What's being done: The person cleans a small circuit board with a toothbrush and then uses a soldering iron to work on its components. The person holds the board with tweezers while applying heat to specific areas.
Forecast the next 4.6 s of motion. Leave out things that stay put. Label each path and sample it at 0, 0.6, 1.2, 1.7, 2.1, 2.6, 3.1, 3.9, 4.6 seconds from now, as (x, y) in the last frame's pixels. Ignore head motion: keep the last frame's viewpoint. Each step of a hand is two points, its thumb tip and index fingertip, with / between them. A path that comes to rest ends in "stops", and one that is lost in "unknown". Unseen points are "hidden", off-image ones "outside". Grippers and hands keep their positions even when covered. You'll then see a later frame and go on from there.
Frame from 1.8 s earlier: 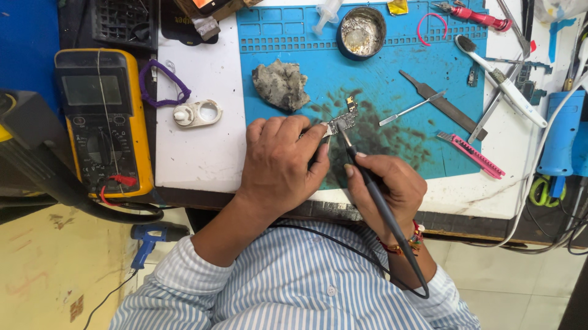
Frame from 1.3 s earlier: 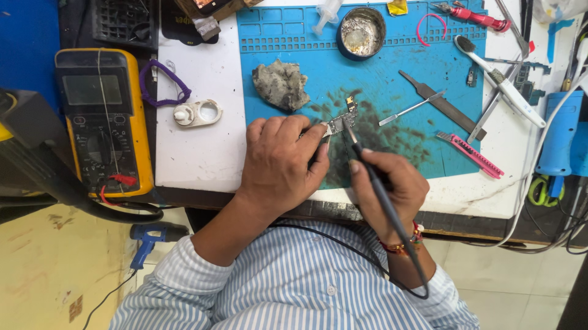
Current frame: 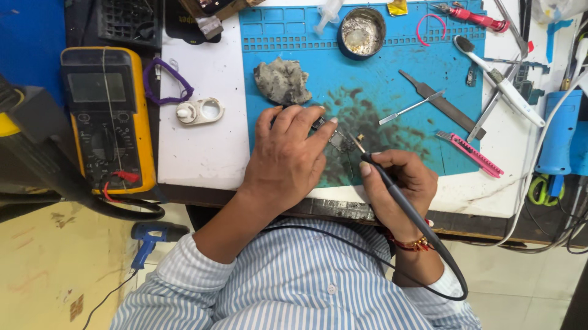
black soldering iron: (395, 191) (389, 194) (383, 193) stops
crumpled grey cloth wad: (281, 82) (265, 61) stops
right hand: (366, 166)/(377, 156) (361, 169)/(368, 162) (355, 168)/(363, 162) stops

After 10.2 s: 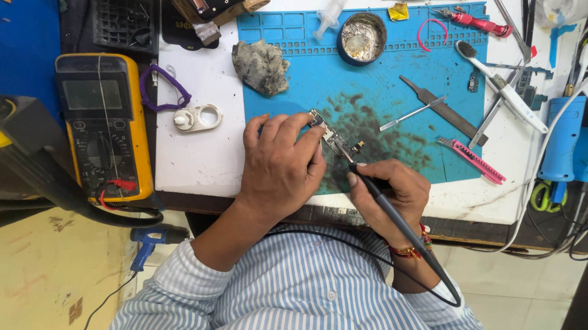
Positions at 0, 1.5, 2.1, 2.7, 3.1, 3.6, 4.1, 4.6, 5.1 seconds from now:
black soldering iron: (381, 201) (386, 202) (385, 200) (390, 227) (408, 235) (425, 211) (425, 213) (417, 218) (350, 216)
small circuit board: (331, 135) (336, 135) (335, 137) (325, 203) (340, 210) (343, 180) (344, 167) (350, 162) (339, 142)
left hand: (318, 148)/(320, 128) (323, 146)/(324, 125) (323, 148)/(324, 128) (316, 213)/(317, 196) (331, 221)/(332, 204) (334, 196)/(335, 175) (332, 184)/(334, 160) (357, 200)/(341, 143) (360, 219)/(359, 213)
right hand: (355, 174)/(362, 167) (357, 175)/(366, 168) (358, 175)/(365, 169) (364, 193)/(368, 191) (383, 210)/(386, 210) (393, 185)/(397, 185) (395, 181)/(400, 175) (393, 189)/(405, 179) (330, 210)/(351, 179)

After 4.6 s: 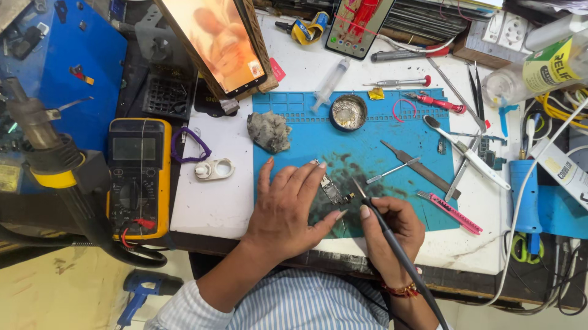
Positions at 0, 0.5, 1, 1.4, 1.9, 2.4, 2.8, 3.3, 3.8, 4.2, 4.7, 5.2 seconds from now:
black soldering iron: (387, 232) (328, 223) (294, 192) (295, 189) (297, 185) (297, 188) (297, 189) (295, 189) (310, 201) (300, 189) (336, 199) (362, 188)
small circuit board: (329, 186) (318, 171) stops
silver metal tweezers: (462, 166) (462, 166) (466, 144) (529, 146) (420, 131) (380, 119) (376, 118) (393, 129) (334, 204) (312, 192) (325, 192) (319, 188)
white toothbrush: (466, 151) (466, 151) (466, 151) (454, 116) (441, 136) stops
left hand: (335, 214)/(319, 168) (335, 225)/(336, 223) (302, 194)/(308, 194) (302, 193)/(309, 191) (305, 192)/(312, 188) (306, 195)/(312, 194) (306, 196)/(313, 194) (304, 195)/(311, 193) (306, 202)/(330, 199) (299, 193)/(320, 181) (316, 193)/(339, 185) (288, 206)/(327, 174)
right hand: (366, 209)/(374, 200) (313, 220)/(325, 190) (455, 160)/(466, 167) (529, 151)/(535, 148) (384, 121)/(391, 111) (357, 116)/(362, 105) (357, 116)/(361, 106) (373, 124)/(376, 113) (330, 201)/(333, 176) (327, 227)/(363, 203) (325, 241)/(340, 221) (335, 214)/(350, 209)

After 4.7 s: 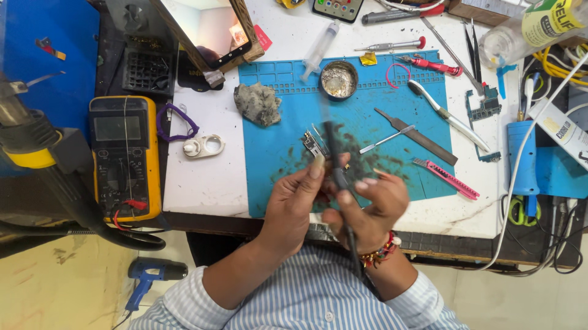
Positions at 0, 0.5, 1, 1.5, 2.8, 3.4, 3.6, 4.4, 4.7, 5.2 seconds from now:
black soldering iron: (338, 174) (365, 162) (395, 164) (443, 156) (365, 213) (364, 213) (363, 212) (360, 213) stops
silver metal tweezers: (329, 159) (325, 153) (341, 158) (259, 131) (286, 155) stops
left hand: (318, 168)/(342, 162) (290, 179)/(329, 149) (324, 188)/(339, 166) (298, 144)/(295, 136) (307, 157)/(303, 152) stops
right hand: (327, 216)/(342, 195) (338, 190)/(353, 184) (365, 185)/(376, 192) (426, 215)/(454, 173) (350, 197)/(357, 193) (347, 199)/(354, 194) (346, 198)/(353, 194) (344, 199)/(353, 195) stops

